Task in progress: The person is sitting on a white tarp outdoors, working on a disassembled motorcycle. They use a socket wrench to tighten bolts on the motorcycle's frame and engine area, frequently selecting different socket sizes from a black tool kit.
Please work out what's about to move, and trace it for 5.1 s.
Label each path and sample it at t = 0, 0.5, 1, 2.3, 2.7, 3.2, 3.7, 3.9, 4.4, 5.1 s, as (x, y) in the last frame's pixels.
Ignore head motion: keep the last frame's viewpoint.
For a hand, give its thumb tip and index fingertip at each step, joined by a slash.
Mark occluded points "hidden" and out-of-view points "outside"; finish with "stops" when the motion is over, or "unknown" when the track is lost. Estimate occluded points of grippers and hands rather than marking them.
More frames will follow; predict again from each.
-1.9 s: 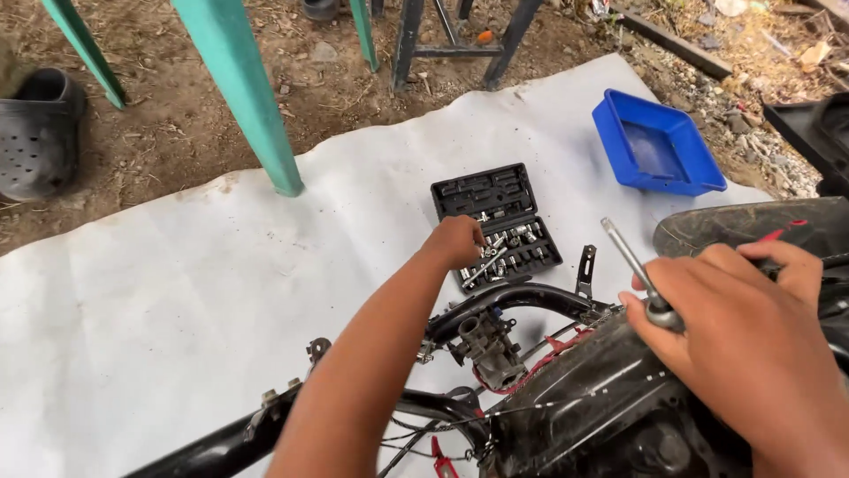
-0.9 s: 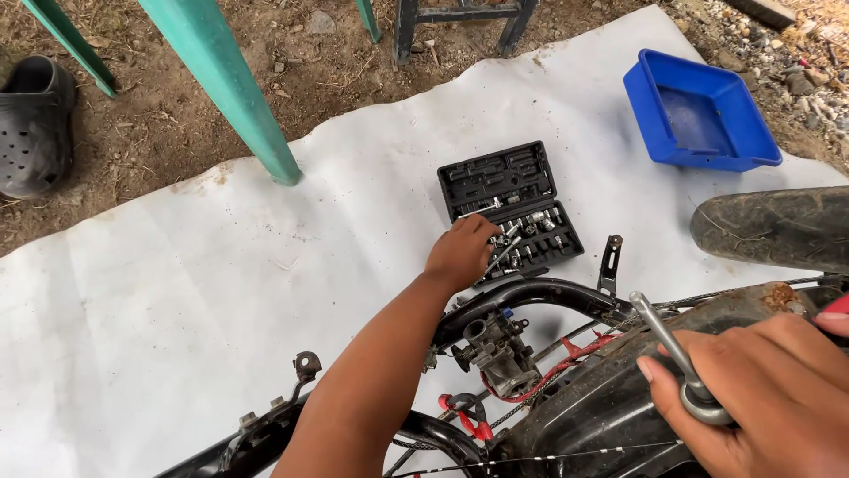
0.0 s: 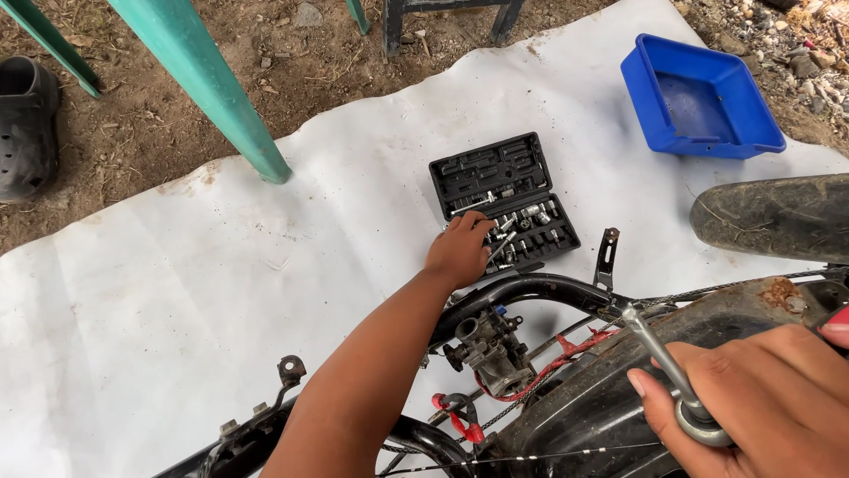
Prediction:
ratchet wrench with extension bar: (703, 420) (709, 426) (733, 438) (752, 445) (752, 446) (727, 445) (652, 379) (645, 377) outside outside
small chrome socket: hidden hidden hidden hidden hidden (473, 260) (515, 252) (555, 280) outside hidden
left hand: (486, 250)/(493, 223) (513, 225)/(534, 203) (507, 233)/(513, 213) (493, 276)/(501, 267) (487, 241)/(497, 239) (468, 269)/(479, 261) (510, 256)/(524, 250) (543, 284)/(563, 278) outside outside
right hand: (652, 376)/(671, 357) (652, 389)/(667, 362) (665, 415)/(690, 384) (685, 422)/(712, 397) (679, 412)/(712, 391) (664, 413)/(684, 380) (595, 364)/(634, 360) (604, 350)/(641, 354) outside outside

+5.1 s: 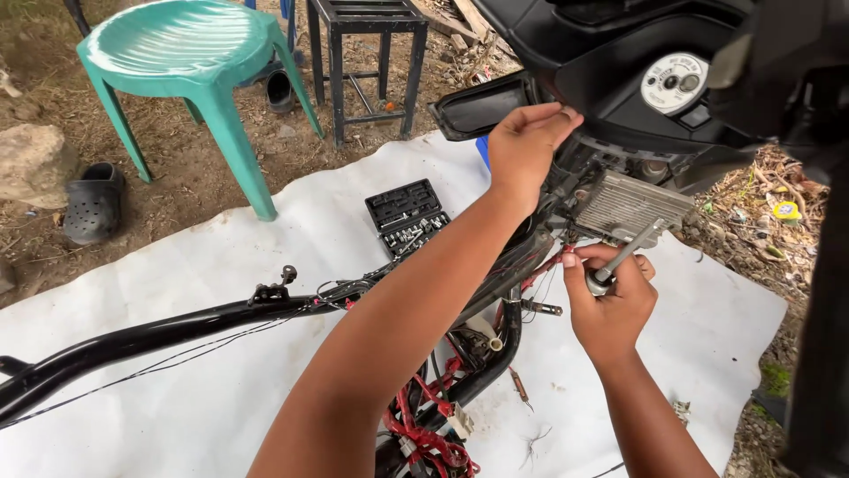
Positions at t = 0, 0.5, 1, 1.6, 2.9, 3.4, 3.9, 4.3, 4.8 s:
ratchet wrench with extension bar: (601, 279) (613, 282) (577, 298) (566, 311) (638, 311) (619, 331) (606, 337) (615, 338) (617, 331)
small chrome socket: hidden hidden (558, 149) (544, 212) (564, 235) (568, 236) (567, 236) (571, 244) (572, 237)
left hand: (565, 113)/(562, 106) (560, 112)/(559, 104) (548, 158)/(559, 145) (538, 220)/(541, 207) (553, 219)/(572, 225) (556, 221)/(575, 219) (559, 221)/(572, 218) (566, 227)/(574, 227) (571, 229)/(580, 216)
right hand: (567, 256)/(578, 257) (583, 256)/(592, 260) (543, 286)/(565, 285) (528, 305)/(545, 301) (610, 295)/(592, 279) (596, 301)/(598, 290) (590, 295)/(601, 293) (599, 295)/(607, 297) (597, 285)/(602, 286)

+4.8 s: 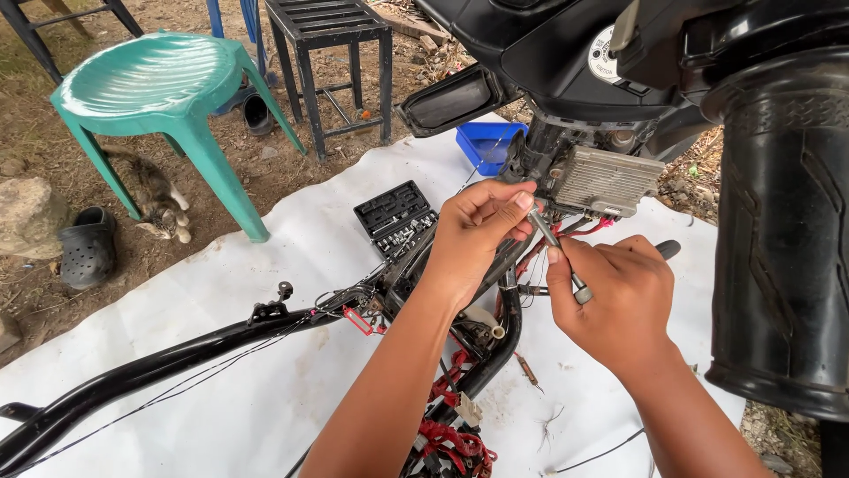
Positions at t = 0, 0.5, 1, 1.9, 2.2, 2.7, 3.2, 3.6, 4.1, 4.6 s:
ratchet wrench with extension bar: (580, 291) (591, 284) (573, 277) (547, 251) (566, 235) (570, 219) (562, 234) (505, 261) (523, 185) (524, 163)
small chrome socket: (529, 208) (540, 215) (529, 202) (492, 192) (495, 186) (504, 208) (498, 203) (500, 189) (528, 98) (526, 91)
left hand: (526, 200)/(535, 188) (536, 205)/(543, 198) (538, 205)/(540, 195) (499, 193)/(501, 180) (497, 192)/(501, 170) (500, 200)/(511, 192) (495, 201)/(506, 183) (504, 198)/(515, 197) (528, 110)/(542, 109) (533, 92)/(535, 103)
right hand: (556, 250)/(561, 250) (562, 248)/(564, 250) (547, 252)/(555, 251) (530, 271)/(528, 267) (549, 247)/(547, 281) (570, 238)/(554, 253) (578, 230)/(550, 262) (508, 275)/(519, 256) (524, 198)/(530, 182) (515, 169)/(521, 157)

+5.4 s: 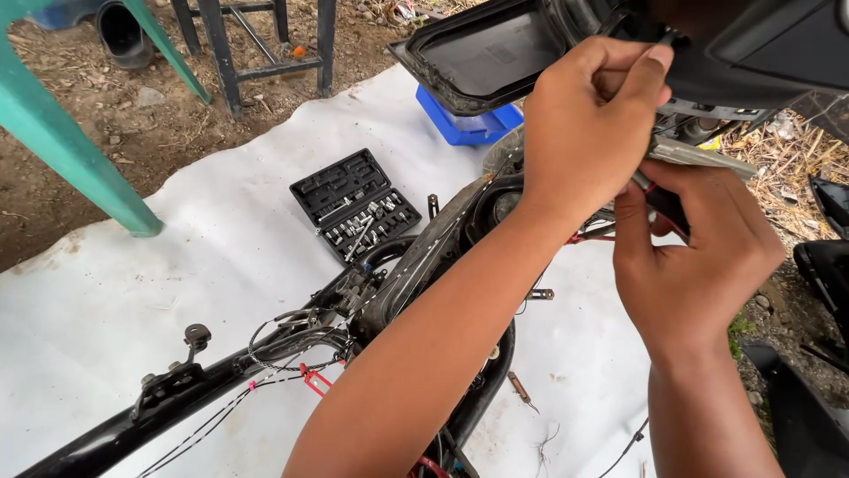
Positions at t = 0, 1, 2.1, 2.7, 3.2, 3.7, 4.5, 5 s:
ratchet wrench with extension bar: (642, 181) (653, 126) (636, 131) (615, 143) (627, 135) (652, 147) (526, 356) (510, 386)
small chrome socket: (667, 40) hidden (681, 23) hidden hidden (696, 37) hidden hidden
left hand: (663, 55)/(660, 66) (620, 149)/(623, 114) (601, 134)/(615, 105) (591, 149)/(600, 117) (605, 142)/(611, 113) (626, 167)/(620, 112) (514, 225)/(543, 205) (478, 278)/(513, 279)
right hand: (632, 183)/(643, 173) (683, 206)/(687, 184) (681, 178)/(692, 164) (646, 193)/(660, 177) (664, 182)/(675, 163) (621, 185)/(599, 191) (564, 345)/(556, 325) (499, 413)/(534, 409)

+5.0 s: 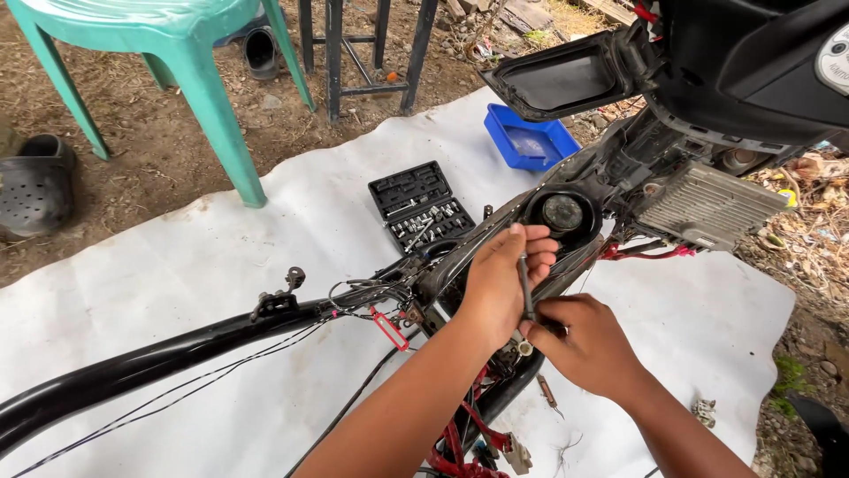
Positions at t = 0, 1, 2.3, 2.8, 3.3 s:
ratchet wrench with extension bar: (533, 313) (540, 291) (524, 192) (482, 164) (487, 180)
small chrome socket: hidden hidden (460, 179) (433, 194) hidden
left hand: (517, 227)/(544, 233) (530, 243)/(555, 236) (463, 184)/(469, 175) (435, 193)/(427, 201) (432, 228)/(431, 214)
right hand: (522, 330)/(550, 338) (544, 299)/(541, 333) (508, 178)/(523, 189) (474, 156)/(488, 165) (469, 163)/(482, 176)

